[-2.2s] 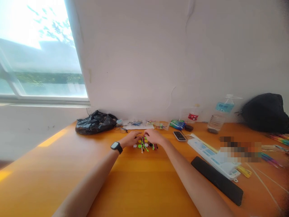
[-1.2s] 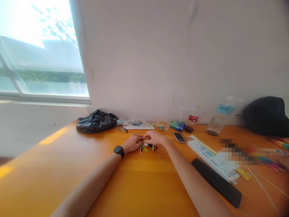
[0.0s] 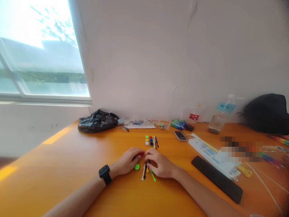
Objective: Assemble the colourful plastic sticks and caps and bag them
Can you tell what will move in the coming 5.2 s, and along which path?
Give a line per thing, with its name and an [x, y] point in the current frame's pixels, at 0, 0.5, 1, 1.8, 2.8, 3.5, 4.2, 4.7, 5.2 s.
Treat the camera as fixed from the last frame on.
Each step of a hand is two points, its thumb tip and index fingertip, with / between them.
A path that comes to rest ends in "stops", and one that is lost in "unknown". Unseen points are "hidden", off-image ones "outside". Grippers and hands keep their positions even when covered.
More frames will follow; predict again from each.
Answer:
green plastic cap: [137, 167] [137, 167] [137, 164] [136, 156] [139, 151] [145, 159] [142, 156] [144, 158] [144, 158]
red plastic cap: hidden [143, 155] [144, 156] [152, 155] [155, 155] stops
green plastic stick: [153, 175] [155, 178] [167, 178] [169, 175] [163, 168] [146, 149] [147, 161] [142, 160] [144, 158]
yellow plastic stick: [149, 169] [157, 173] [165, 177] [165, 174] stops
white plastic stick: [144, 172] [144, 173] [148, 168] [161, 174] stops
black plastic stick: [145, 172] [146, 173] [150, 170] [161, 178] stops
left hand: [142, 156]/[145, 157] [143, 156]/[146, 158] [142, 170]/[146, 154] [139, 159]/[143, 150] [140, 154]/[141, 152] [149, 163]/[148, 160] [146, 160]/[144, 156] [149, 166]/[149, 158] [148, 161]/[150, 158]
right hand: [148, 166]/[146, 165] [143, 172]/[148, 165] [149, 167]/[156, 165] [153, 158]/[153, 158] [163, 169]/[162, 166] [148, 151]/[148, 149] [149, 160]/[150, 162] [147, 158]/[147, 157] [146, 157]/[148, 158]

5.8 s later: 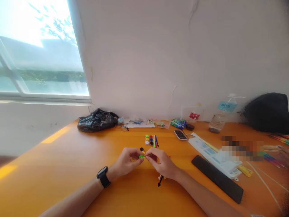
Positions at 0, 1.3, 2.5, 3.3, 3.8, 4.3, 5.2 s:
green plastic cap: [142, 157] [127, 135] [134, 148] stops
blue plastic cap: [133, 156] [133, 156] [133, 156] [133, 156] [133, 156] [134, 157] [141, 157]
white plastic cap: hidden [127, 159] [127, 159] hidden hidden hidden [136, 156]
green plastic stick: [142, 157] [127, 134] [135, 148] [137, 145] stops
red plastic stick: [168, 170] [168, 170] [168, 170] [168, 170] [164, 164] [162, 158] [159, 154]
yellow plastic stick: [165, 174] [165, 174] [165, 174] [165, 174] [166, 168] [159, 157] [156, 158]
left hand: [146, 159]/[145, 159] [126, 135]/[127, 134] [136, 151]/[136, 148] [137, 153]/[141, 148] [138, 157]/[141, 153] [137, 158]/[139, 158] [142, 159]/[143, 155]
right hand: [147, 157]/[146, 159] [153, 149]/[156, 169] [156, 144]/[157, 149] [170, 166]/[167, 164] [168, 162]/[168, 162] [167, 155]/[168, 154] [153, 155]/[155, 156]

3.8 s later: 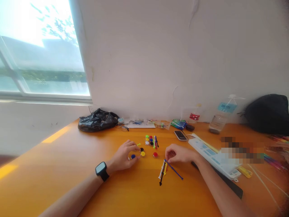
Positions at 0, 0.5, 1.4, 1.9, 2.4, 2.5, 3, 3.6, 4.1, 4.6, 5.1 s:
red plastic cap: [155, 155] [155, 155] [154, 153] [151, 152] [150, 152] [149, 153] [143, 153] [143, 153] [143, 155] [142, 157] [144, 155]
blue plastic cap: [133, 156] [134, 157] [141, 157] stops
red plastic stick: [164, 163] [161, 158] [158, 154] [155, 153] [155, 155] [154, 155] [150, 153] [145, 150] [144, 155] [140, 158] [143, 157]
yellow plastic stick: [165, 168] [159, 157] [155, 159] stops
left hand: [138, 156]/[141, 153] [137, 158]/[138, 157] [141, 159]/[143, 155] [139, 153]/[142, 154] [141, 156]/[143, 154] [142, 155]/[144, 152] [145, 155]/[145, 154] [145, 155]/[146, 153] [145, 157]/[145, 155] [141, 158]/[143, 157] [144, 158]/[145, 155]
right hand: [168, 162]/[167, 162] [167, 155]/[167, 154] [152, 155]/[154, 156] [150, 155]/[152, 156] [149, 155]/[149, 154] [148, 156]/[148, 154] [150, 154]/[147, 149] [149, 154]/[143, 147] [147, 157]/[147, 160] [148, 157]/[146, 159] [150, 152]/[146, 153]

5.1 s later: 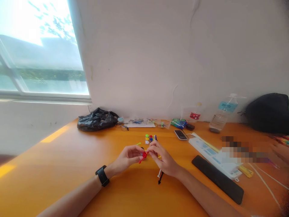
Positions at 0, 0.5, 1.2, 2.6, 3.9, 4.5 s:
red plastic cap: [144, 155] [141, 150] [125, 133] [130, 145] stops
yellow plastic cap: [145, 152] [145, 152] [145, 152] [145, 152] hidden [140, 150]
red plastic stick: [143, 157] [141, 150] [125, 133] [131, 144] stops
yellow plastic stick: [155, 159] [155, 159] hidden [156, 158] [151, 146] [146, 147]
left hand: [145, 158]/[146, 155] [143, 152]/[142, 150] [126, 136]/[126, 131] [135, 149]/[136, 142] [143, 162]/[147, 159] [143, 154]/[142, 149]
right hand: [151, 152]/[146, 153] [156, 145]/[163, 166] [154, 146]/[155, 165] [158, 157]/[157, 158] [154, 148]/[155, 149] [151, 149]/[148, 145]

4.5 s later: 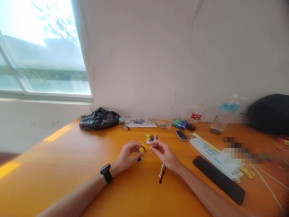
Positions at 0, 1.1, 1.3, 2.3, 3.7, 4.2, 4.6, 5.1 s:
yellow plastic cap: [141, 149] [143, 157] [144, 156] [142, 147] [131, 137] [132, 137] [133, 139] [137, 144]
blue plastic cap: [139, 159] [139, 159] [139, 159] [139, 159] [143, 161] [144, 162] [147, 161] [152, 158]
yellow plastic stick: [147, 146] [144, 157] [144, 156] [143, 146] [131, 135] [133, 136] [134, 137] [138, 144]
left hand: [144, 154]/[143, 149] [144, 157]/[145, 156] [145, 158]/[146, 154] [142, 149]/[140, 148] [131, 136]/[130, 137] [131, 137]/[131, 138] [132, 139]/[132, 139] [136, 144]/[136, 146]
right hand: [152, 149]/[150, 145] [149, 156]/[148, 159] [150, 155]/[148, 159] [154, 150]/[160, 163] [144, 172]/[139, 159] [145, 168]/[138, 158] [146, 164]/[144, 163] [151, 159]/[150, 160]

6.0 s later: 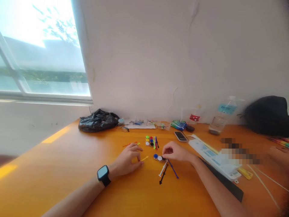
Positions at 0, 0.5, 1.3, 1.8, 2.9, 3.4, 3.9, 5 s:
blue plastic cap: [155, 156] [155, 156] [155, 156] [155, 156] [155, 156] [154, 162] stops
yellow plastic stick: [141, 160] [135, 150] [130, 151] stops
blue plastic stick: [173, 169] [173, 166] [164, 150] [151, 154] [152, 161] stops
left hand: [143, 163]/[141, 164] [137, 151]/[138, 147] [145, 163]/[151, 157] [144, 165]/[144, 160] [144, 167]/[148, 159] [144, 166]/[148, 162] [143, 166]/[148, 158] [144, 166]/[148, 161]
right hand: [163, 157]/[165, 159] [171, 166]/[172, 164] [166, 151]/[167, 151] [153, 156]/[154, 157] [154, 162]/[154, 164] [154, 163]/[153, 166] [156, 164]/[154, 167] [155, 163]/[153, 165]

